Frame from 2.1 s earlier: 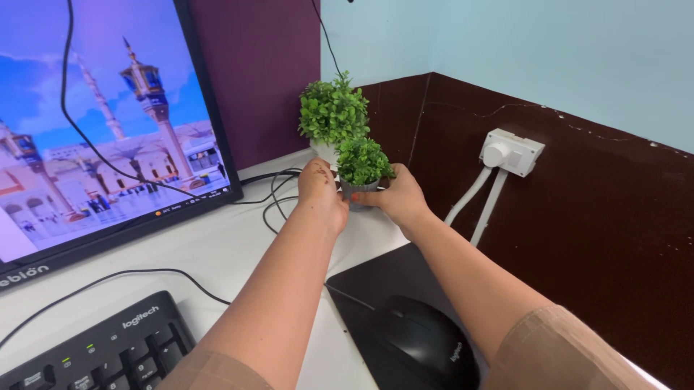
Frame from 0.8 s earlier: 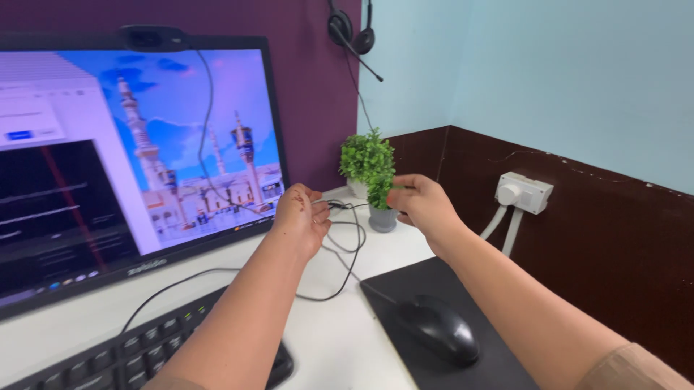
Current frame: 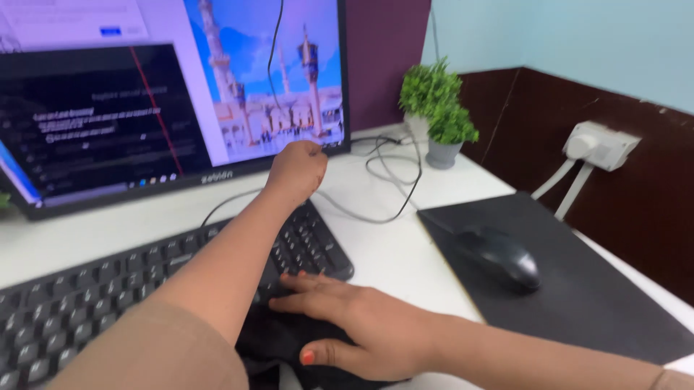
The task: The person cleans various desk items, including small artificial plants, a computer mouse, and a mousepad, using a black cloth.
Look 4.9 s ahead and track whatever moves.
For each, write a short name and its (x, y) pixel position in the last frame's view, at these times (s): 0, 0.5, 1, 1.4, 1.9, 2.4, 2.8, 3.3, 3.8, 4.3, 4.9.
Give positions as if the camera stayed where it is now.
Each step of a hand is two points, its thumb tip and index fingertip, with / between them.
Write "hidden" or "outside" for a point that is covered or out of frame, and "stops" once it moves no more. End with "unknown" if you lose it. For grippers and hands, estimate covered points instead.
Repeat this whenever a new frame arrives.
black cloth: (280, 336) (246, 386) (294, 363) (313, 318) (331, 207) (398, 121) (478, 90) (464, 152) (455, 166) (423, 176) (416, 194)
thin black cables: (388, 179) (388, 179) (388, 179) (388, 179) (388, 179) (388, 179) (388, 179) (388, 179) (401, 139) (389, 139) (388, 155)
left hand: (321, 158)/(322, 156) (311, 231)/(311, 215) outside/(273, 320) (255, 322)/(269, 289) (284, 176)/(291, 173) (375, 88)/(379, 98) (441, 88)/(411, 79) (442, 155)/(406, 124) (424, 172)/(404, 173) (378, 175)/(382, 172) (373, 193)/(371, 184)
right hand: (307, 361)/(278, 302) outside/(272, 328) (320, 371)/(298, 318) (310, 304)/(302, 293) (349, 167)/(331, 172) (408, 87)/(389, 89) (464, 87)/(478, 60) (453, 159)/(474, 134) (457, 176)/(446, 153) (428, 186)/(405, 164) (424, 204)/(392, 185)

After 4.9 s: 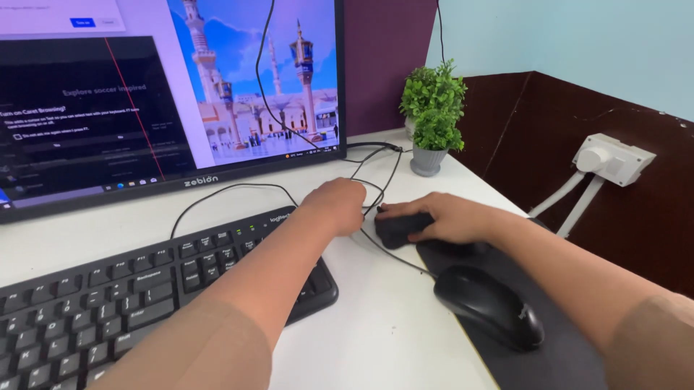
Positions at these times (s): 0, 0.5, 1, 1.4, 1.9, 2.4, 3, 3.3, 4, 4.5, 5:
black cloth: (403, 229) (411, 233) (488, 244) (542, 322) (549, 326) (336, 330) (182, 288) (191, 178) (297, 285) (319, 355) (320, 326)
black wired computer mouse: (488, 305) (488, 305) (488, 305) (488, 305) (486, 293) (326, 185) (256, 159) (258, 164) (295, 237) (314, 247) (304, 239)
thin black cables: (371, 186) (378, 207) (391, 252) (410, 322) (300, 229) stops
left hand: (355, 223)/(354, 212) (352, 225)/(353, 214) (402, 256)/(395, 248) (420, 302)/(419, 304) (413, 302)/(417, 294) (270, 194)/(343, 192) (188, 161)/(251, 161) (222, 171)/(262, 159) (201, 210)/(280, 211) (231, 234)/(296, 242) (217, 234)/(282, 234)
right hand: (411, 242)/(376, 216) (422, 247)/(382, 220) (487, 258)/(453, 222) (551, 355)/(498, 291) (504, 363)/(515, 281) (327, 283)/(327, 234) (172, 281)/(134, 225) (181, 189)/(153, 133) (276, 265)/(294, 220) (310, 299)/(321, 258) (320, 260)/(306, 250)

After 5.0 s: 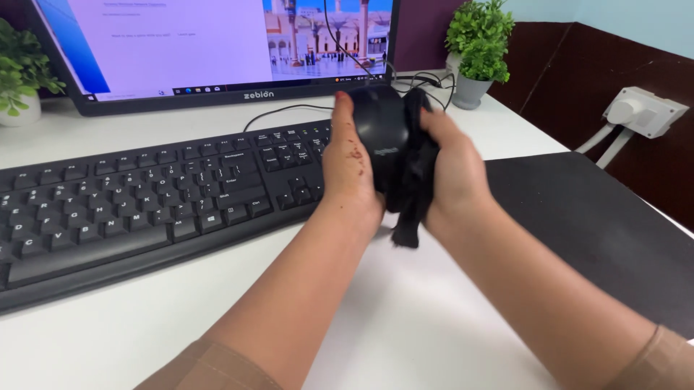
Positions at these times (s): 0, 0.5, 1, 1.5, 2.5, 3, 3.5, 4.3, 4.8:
black cloth: (414, 173) (442, 160) (448, 93) (427, 102) (471, 170) (465, 126) (437, 149) (514, 159) (566, 212)
black wired computer mouse: (381, 130) (411, 125) (417, 148) (401, 151) (397, 115) (329, 109) (321, 128) (308, 161) (308, 161)
left hand: (339, 94)/(380, 108) (375, 72)/(407, 112) (380, 86)/(426, 95) (366, 92)/(411, 99) (400, 61)/(393, 98) (355, 76)/(302, 71) (336, 145)/(268, 116) (463, 148)/(424, 97) (502, 192)/(467, 172)
right hand: (424, 115)/(407, 113) (447, 117)/(445, 93) (432, 105)/(437, 63) (408, 112)/(408, 75) (472, 119)/(457, 105) (462, 84)/(455, 74) (426, 113)/(422, 100) (508, 138)/(508, 113) (561, 209)/(561, 187)

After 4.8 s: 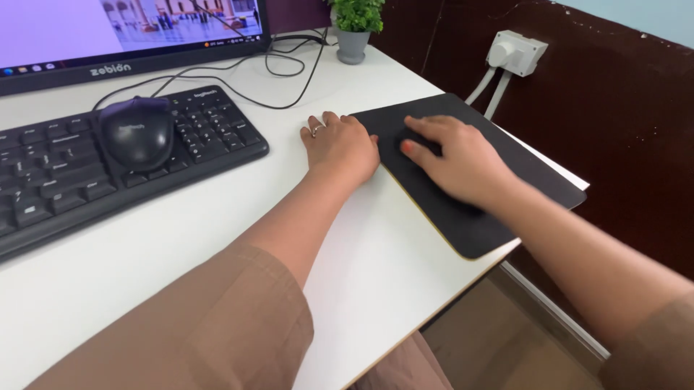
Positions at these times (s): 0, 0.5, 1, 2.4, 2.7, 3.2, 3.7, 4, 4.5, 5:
black cloth: (418, 149) (419, 150) (399, 115) (355, 139) (356, 106) (427, 124) (407, 160) (429, 126) (462, 134) (401, 104)
black mousepad with yellow edge: (466, 179) (470, 169) (442, 164) (436, 160) (437, 160) (435, 162) (448, 155) (443, 158) (443, 166) (437, 165)
left hand: (372, 142)/(341, 128) (359, 124)/(358, 115) (342, 123)/(342, 120) (331, 122)/(334, 122) (333, 119)/(336, 120) (327, 119)/(333, 120) (326, 121)/(337, 121) (328, 124)/(337, 122) (343, 127)/(346, 127) (357, 129)/(351, 125)
right hand: (411, 147)/(412, 127) (417, 154)/(410, 126) (399, 114)/(394, 96) (359, 149)/(351, 115) (366, 111)/(359, 88) (437, 135)/(427, 104) (422, 176)/(402, 138) (435, 140)/(424, 108) (469, 147)/(468, 115) (406, 113)/(406, 86)

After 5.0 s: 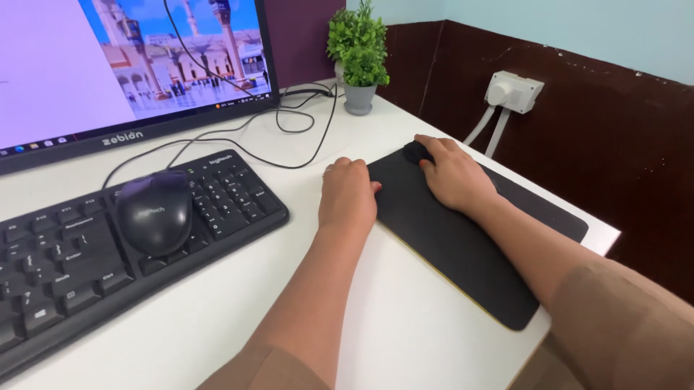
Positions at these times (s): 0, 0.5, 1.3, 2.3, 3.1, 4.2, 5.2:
black cloth: (416, 153) (372, 154) (373, 143) (461, 232) (511, 203) (429, 167) (413, 175)
black mousepad with yellow edge: (472, 227) (468, 215) (460, 213) (467, 204) (397, 119) (210, 70) (236, 93)
left hand: (373, 181)/(366, 177) (366, 161)/(370, 154) (352, 167)/(355, 154) (388, 159)/(386, 154) (371, 142)/(369, 113) (198, 107)/(194, 73) (217, 130)/(199, 86)
right hand: (423, 162)/(420, 135) (382, 168)/(370, 131) (386, 150)/(376, 129) (477, 253)/(459, 210) (513, 210)/(502, 164) (435, 179)/(426, 149) (346, 156)/(347, 140)

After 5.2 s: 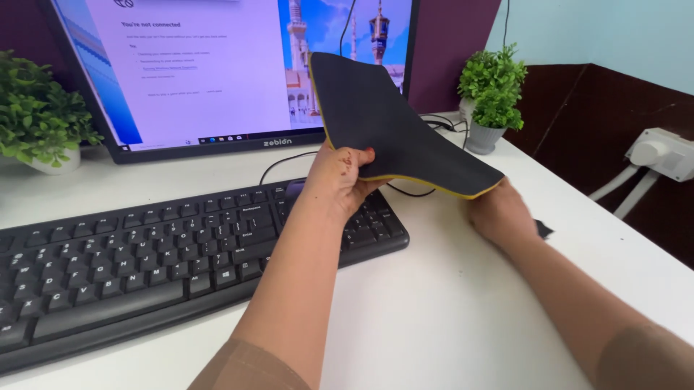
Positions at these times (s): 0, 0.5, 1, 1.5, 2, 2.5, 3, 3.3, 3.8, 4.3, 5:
black cloth: (540, 229) (534, 215) (489, 198) (520, 194) (553, 209) (546, 192) (676, 239) (472, 227) (575, 210) (499, 227) (563, 212)
black mousepad with yellow edge: (390, 130) (414, 123) (401, 126) (399, 131) (396, 130) (401, 135) (420, 141) (422, 145) (433, 157) (418, 151) (406, 142)
left hand: (369, 159)/(360, 120) (395, 150)/(383, 111) (383, 153)/(369, 117) (383, 156)/(373, 124) (382, 158)/(370, 126) (390, 162)/(377, 129) (410, 166)/(395, 131) (407, 169)/(397, 135) (421, 175)/(406, 140) (407, 169)/(388, 135) (392, 168)/(378, 138)
right hand: (469, 197)/(470, 182) (464, 179)/(467, 167) (426, 171)/(425, 160) (452, 169)/(468, 154) (492, 179)/(492, 165) (551, 202)/(548, 176) (680, 260)/(680, 226) (490, 239)/(469, 206) (585, 224)/(577, 193) (505, 243)/(495, 212) (573, 224)/(557, 198)

